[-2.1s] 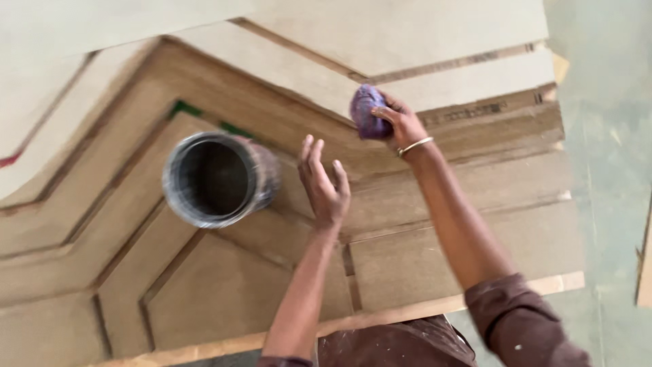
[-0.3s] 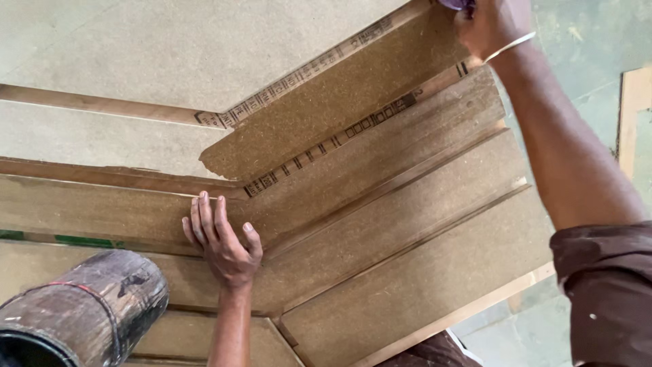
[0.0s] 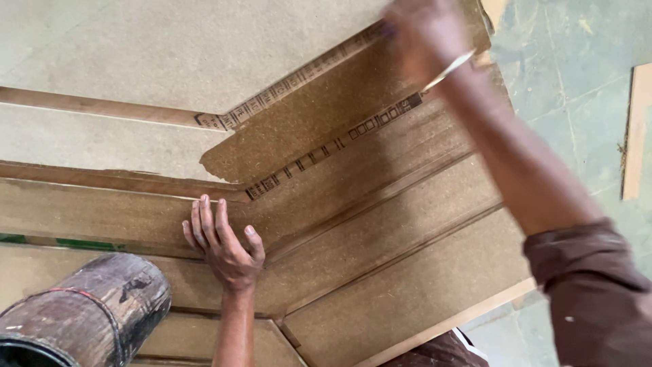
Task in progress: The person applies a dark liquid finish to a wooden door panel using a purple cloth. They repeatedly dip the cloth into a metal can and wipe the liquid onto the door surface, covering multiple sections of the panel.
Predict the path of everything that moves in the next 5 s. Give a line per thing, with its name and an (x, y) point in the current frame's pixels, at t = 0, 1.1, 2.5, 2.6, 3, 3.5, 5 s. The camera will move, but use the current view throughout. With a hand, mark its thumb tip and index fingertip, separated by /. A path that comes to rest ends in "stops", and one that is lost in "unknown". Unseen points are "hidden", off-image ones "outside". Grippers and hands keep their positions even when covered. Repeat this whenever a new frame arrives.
purple cloth: hidden (374, 48) (253, 164) (269, 151) (449, 26) (294, 87) (238, 212)
left hand: (246, 223)/(220, 200) (232, 229)/(210, 206) (206, 209)/(189, 203) (202, 209)/(188, 204) (186, 207)/(176, 204) (180, 207)/(169, 204) (177, 204)/(174, 193)

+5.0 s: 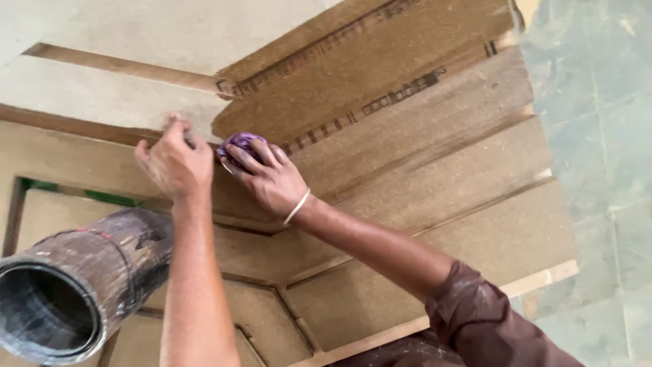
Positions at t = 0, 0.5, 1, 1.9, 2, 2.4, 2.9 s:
purple cloth: (239, 149) (592, 55) (224, 189) (71, 245) (55, 243) (4, 242) outside
left hand: (188, 135)/(187, 125) (230, 133)/(226, 124) (222, 259)/(222, 236) (112, 278)/(110, 265) (91, 270)/(88, 256) outside outside
right hand: (260, 175)/(231, 154) (582, 68)/(594, 34) (236, 178)/(212, 158) (66, 247)/(40, 230) (56, 241)/(30, 232) (18, 238)/outside outside

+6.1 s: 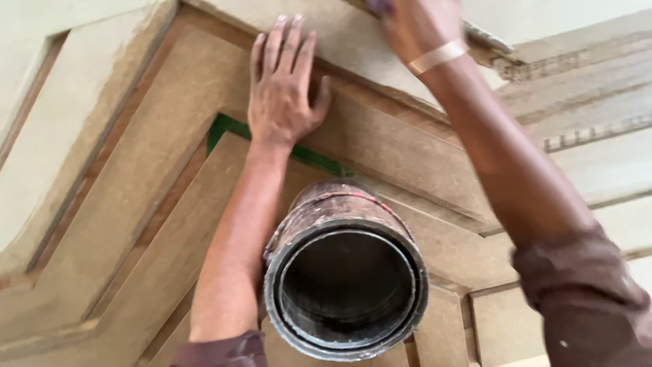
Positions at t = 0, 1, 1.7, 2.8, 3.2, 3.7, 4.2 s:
purple cloth: hidden (517, 65) hidden outside (467, 46) outside outside
left hand: (323, 82)/(308, 34) (330, 77)/(321, 33) (320, 74)/(307, 26) (314, 64)/(301, 19) (306, 58)/(294, 32) (221, 58)/(204, 39) (223, 67)/(202, 33)

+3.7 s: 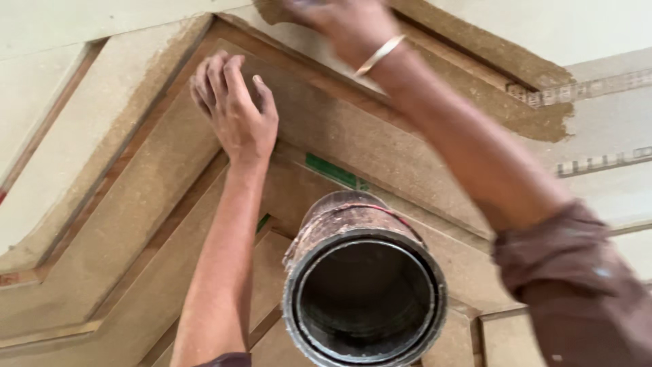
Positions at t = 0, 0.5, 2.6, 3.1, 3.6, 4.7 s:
purple cloth: (297, 5) (229, 14) outside outside (574, 161) (327, 362)
metal can: (362, 281) (362, 281) (362, 281) (362, 281) (362, 281) (357, 229)
left hand: (253, 79)/(240, 62) (253, 87)/(235, 56) (494, 181)/(479, 146) (494, 185)/(485, 151) (481, 184)/(470, 149) (297, 296)/(255, 254)
right hand: (324, 13)/(295, 1) (260, 29)/(222, 7) outside outside (563, 175)/(559, 153) outside/(320, 343)

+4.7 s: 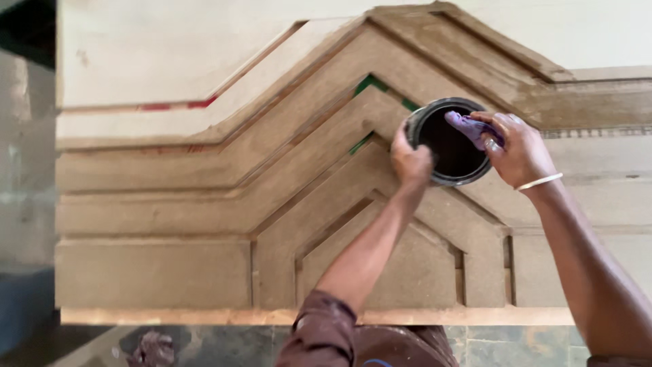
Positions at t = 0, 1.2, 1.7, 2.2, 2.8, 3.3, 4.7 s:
purple cloth: (471, 128) (241, 135) (234, 126) (132, 82) (138, 92) (155, 85) (129, 96)
metal can: (448, 141) (263, 138) (277, 125) (284, 125) stops
left hand: (419, 146)/(404, 119) (216, 143)/(208, 120) (225, 125)/(216, 105) (153, 116)/(154, 104) (99, 122)/(90, 109) (93, 120)/(82, 106) (78, 124)/(52, 105)
right hand: (483, 137)/(474, 117) (237, 127)/(245, 126) (233, 120)/(232, 99) (130, 88)/(133, 68) (138, 94)/(139, 93) (158, 89)/(151, 85) (137, 102)/(133, 96)

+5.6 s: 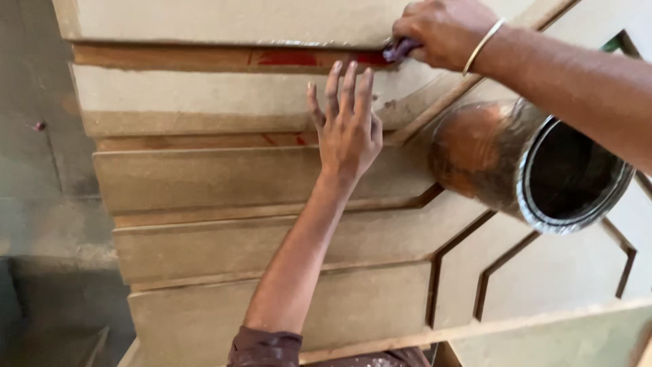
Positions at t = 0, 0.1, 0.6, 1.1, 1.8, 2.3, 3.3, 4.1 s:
purple cloth: (399, 49) (437, 17) outside outside (598, 104) outside outside hidden
metal can: (530, 163) (530, 163) (530, 163) (530, 163) (537, 154) (608, 148) (637, 145) (637, 145)
left hand: (365, 116)/(365, 71) (371, 114)/(370, 74) (387, 112)/(378, 80) (391, 113)/(382, 79) (474, 200)/(461, 124) (542, 193)/(538, 124) (466, 107)/(464, 75) (466, 104)/(460, 76)
right hand: (419, 50)/(413, 39) (434, 35)/(424, 27) (463, 8)/(454, 0) (488, 21)/(478, 13) (551, 156)/(553, 156) outside outside outside

